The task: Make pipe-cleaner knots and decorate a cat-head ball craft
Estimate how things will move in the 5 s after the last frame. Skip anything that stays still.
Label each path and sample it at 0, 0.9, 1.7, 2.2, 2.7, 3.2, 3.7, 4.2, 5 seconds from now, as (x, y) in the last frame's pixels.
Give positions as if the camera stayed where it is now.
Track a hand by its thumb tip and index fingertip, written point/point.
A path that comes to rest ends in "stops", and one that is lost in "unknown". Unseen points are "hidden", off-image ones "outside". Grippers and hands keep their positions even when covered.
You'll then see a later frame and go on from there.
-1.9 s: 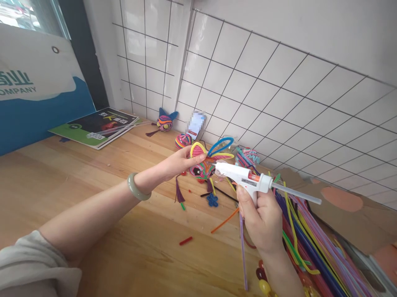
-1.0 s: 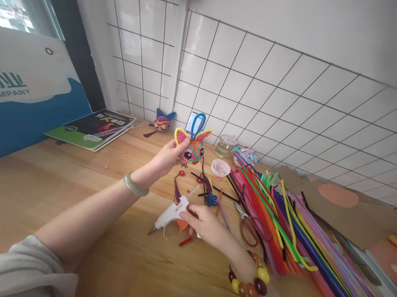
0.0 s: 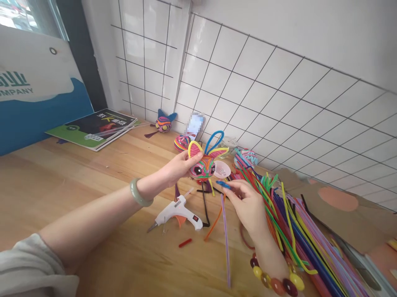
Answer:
colorful cat-head ball craft: (202, 167) (214, 190) (214, 192) (213, 192) (213, 191) (212, 191) (213, 192) (207, 176) (199, 167)
blue pipe-cleaner flower knot: (223, 185) (223, 183) (222, 188) (221, 186) (221, 186) (219, 185) (221, 184) (212, 169) (203, 158)
light purple pipe cleaner: (226, 240) (225, 232) (227, 234) (227, 234) (228, 234) (227, 234) (227, 236) (217, 206) hidden
short orange pipe cleaner: (213, 224) (219, 210) (212, 211) (210, 211) (210, 211) (210, 206) (210, 202) (210, 198) hidden
left hand: (204, 152)/(205, 160) (222, 173)/(221, 183) (222, 173)/(221, 188) (220, 172)/(221, 186) (220, 173)/(220, 187) (220, 171)/(219, 189) (227, 186)/(229, 186) (212, 166)/(212, 170) (203, 157)/(205, 159)
right hand: (225, 188)/(224, 185) (228, 195)/(225, 187) (231, 199)/(226, 192) (231, 198)/(224, 190) (231, 196)/(222, 189) (230, 197)/(221, 188) (230, 198)/(220, 189) (232, 186)/(232, 175) (243, 193)/(252, 180)

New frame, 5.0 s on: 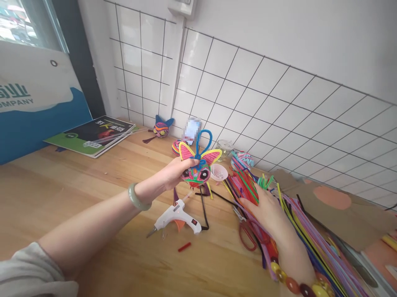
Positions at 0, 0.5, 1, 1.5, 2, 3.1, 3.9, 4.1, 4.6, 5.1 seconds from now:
colorful cat-head ball craft: (197, 171) (210, 194) (211, 195) (211, 197) (213, 209) (213, 208) (211, 196) stops
blue pipe-cleaner flower knot: (199, 163) (214, 188) (215, 190) (216, 194) (219, 203) (218, 202) (214, 189) (214, 188) (215, 190) (216, 191)
left hand: (200, 161)/(202, 163) (219, 189)/(216, 190) (219, 193)/(218, 192) (220, 195)/(218, 193) (221, 206)/(223, 200) (223, 202)/(230, 194) (219, 187)/(217, 191) (217, 179)/(221, 190) (218, 191)/(221, 189) (217, 178)/(223, 183)
right hand: (240, 195)/(249, 182) (221, 191)/(221, 178) (222, 189)/(218, 178) (221, 189)/(216, 177) (230, 191)/(227, 187) (221, 192)/(218, 186) (218, 189)/(215, 181) (219, 189)/(218, 181) (220, 187)/(217, 180) (219, 188)/(221, 177)

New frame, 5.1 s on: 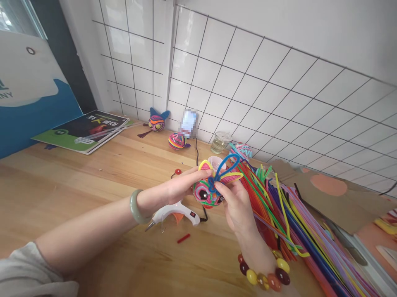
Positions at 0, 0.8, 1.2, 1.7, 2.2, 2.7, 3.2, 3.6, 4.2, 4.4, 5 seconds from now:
colorful cat-head ball craft: (208, 190) (212, 189) (220, 183) (241, 174) (253, 172) (224, 179) (231, 178) (217, 186) (210, 191) (209, 191) (203, 197)
blue pipe-cleaner flower knot: (213, 184) (216, 180) (227, 178) (230, 177) (233, 176) (236, 175) (241, 176) (223, 183) (213, 186) (212, 186) (204, 192)
left hand: (213, 170)/(220, 175) (213, 166)/(217, 165) (215, 177)/(214, 161) (196, 188)/(199, 185) (165, 147)/(162, 148) (216, 194)/(202, 183) (176, 174)/(177, 174) (218, 191)/(225, 170) (219, 201)/(220, 186) (217, 201)/(217, 192) (215, 175)/(207, 184)
right hand: (216, 181)/(219, 170) (218, 178)/(214, 170) (229, 173)/(222, 169) (259, 169)/(247, 165) (273, 169)/(261, 163) (236, 172)/(224, 170) (241, 172)/(238, 166) (225, 177)/(225, 166) (213, 183)/(221, 165) (213, 183)/(221, 165) (205, 190)/(222, 164)

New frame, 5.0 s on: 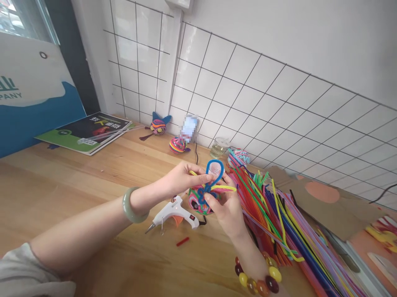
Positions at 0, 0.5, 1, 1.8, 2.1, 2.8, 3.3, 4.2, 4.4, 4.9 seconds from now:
colorful cat-head ball craft: (203, 200) (209, 196) (213, 193) (209, 191) (208, 191) (210, 193) (211, 193) (212, 195) (215, 194) (218, 189)
blue pipe-cleaner flower knot: (205, 195) (213, 191) (218, 187) (214, 187) (213, 187) (216, 191) (217, 190) (219, 189) (222, 188) (226, 182)
left hand: (216, 178)/(207, 187) (214, 187)/(218, 183) (218, 190)/(223, 183) (217, 190)/(218, 185) (217, 189)/(217, 183) (216, 201)/(222, 187) (214, 198)/(216, 188) (215, 185)/(219, 179) (215, 181)/(220, 178) (215, 196)/(221, 180)
right hand: (205, 193)/(222, 169) (213, 185)/(216, 168) (220, 182)/(221, 168) (224, 180)/(212, 171) (225, 181)/(214, 169) (219, 184)/(219, 170) (220, 185)/(216, 175) (218, 184)/(215, 174) (222, 181)/(219, 172) (226, 178)/(220, 171)

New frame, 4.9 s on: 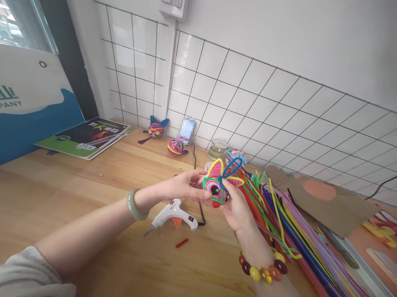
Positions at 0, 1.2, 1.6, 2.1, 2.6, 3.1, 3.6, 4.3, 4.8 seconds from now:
colorful cat-head ball craft: (215, 189) (211, 180) (207, 172) (206, 172) (209, 184) (209, 185) (195, 160) (200, 166) (206, 174)
blue pipe-cleaner flower knot: (223, 182) (216, 172) (211, 163) (210, 164) (217, 180) (217, 184) (200, 152) (203, 157) (209, 165)
left hand: (212, 196)/(218, 181) (202, 188)/(210, 170) (198, 181)/(204, 162) (197, 181)/(203, 162) (204, 196)/(210, 171) (206, 200)/(211, 172) (192, 166)/(193, 153) (191, 173)/(198, 157) (196, 181)/(204, 163)
right hand: (223, 178)/(217, 172) (234, 176)/(225, 171) (234, 180)/(239, 176) (228, 182)/(230, 176) (224, 188)/(220, 187) (223, 190)/(220, 192) (259, 230)/(258, 241) (218, 197)/(216, 195) (211, 191)/(214, 170)

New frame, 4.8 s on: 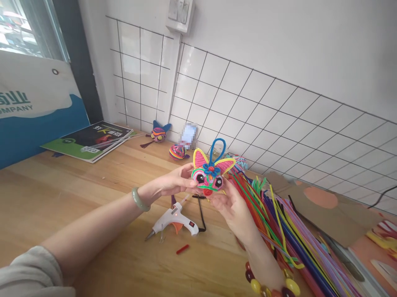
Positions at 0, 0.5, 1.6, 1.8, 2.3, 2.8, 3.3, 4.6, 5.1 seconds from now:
colorful cat-head ball craft: (208, 179) (209, 180) (207, 179) (207, 179) (208, 179) (206, 179) (208, 183) (137, 129) (147, 129)
left hand: (197, 185)/(206, 168) (201, 183)/(207, 172) (208, 203)/(213, 176) (210, 190)/(215, 174) (206, 173)/(214, 178) (208, 173)/(211, 176) (211, 179)/(212, 182) (134, 122)/(140, 123) (144, 122)/(150, 124)
right hand: (213, 196)/(216, 175) (213, 192)/(212, 178) (217, 188)/(210, 182) (218, 187)/(210, 182) (215, 196)/(215, 188) (232, 193)/(229, 195) (215, 200)/(209, 196) unknown

